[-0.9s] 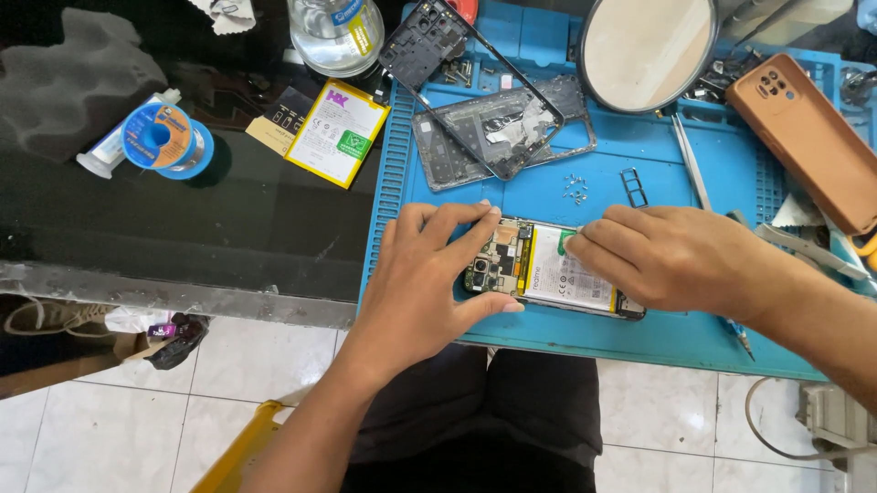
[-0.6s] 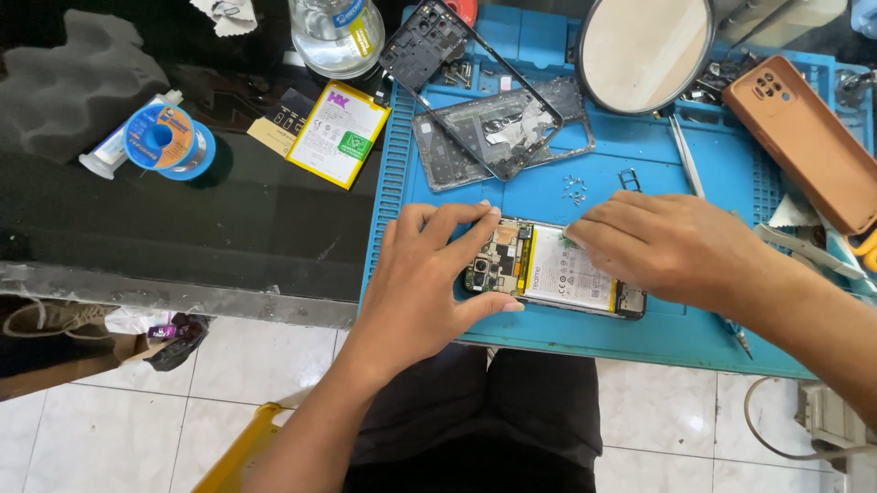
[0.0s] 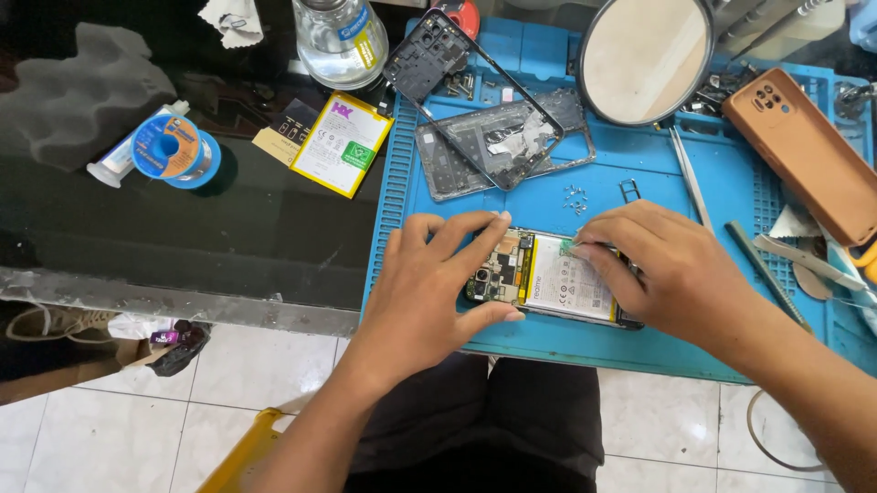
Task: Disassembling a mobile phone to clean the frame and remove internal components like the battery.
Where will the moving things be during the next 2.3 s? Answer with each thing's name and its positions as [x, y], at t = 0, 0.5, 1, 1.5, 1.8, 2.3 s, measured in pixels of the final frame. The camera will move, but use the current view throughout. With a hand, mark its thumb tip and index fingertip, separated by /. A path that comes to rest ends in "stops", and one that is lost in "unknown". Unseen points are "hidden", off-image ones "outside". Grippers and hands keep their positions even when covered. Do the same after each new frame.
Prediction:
white phone battery with yellow edge and green pull tab: [571, 279] [571, 280] [581, 282] [619, 260] [661, 271] [396, 284]
left hand: [514, 317]/[505, 220] [516, 316]/[507, 223] [518, 317]/[508, 223] [518, 317]/[506, 227] [503, 305]/[494, 253] [404, 329]/[392, 290]
right hand: [585, 252]/[585, 240] [590, 242]/[594, 236] [602, 284]/[591, 219] [647, 279]/[648, 248] [676, 307]/[695, 277] [680, 478]/[670, 411]

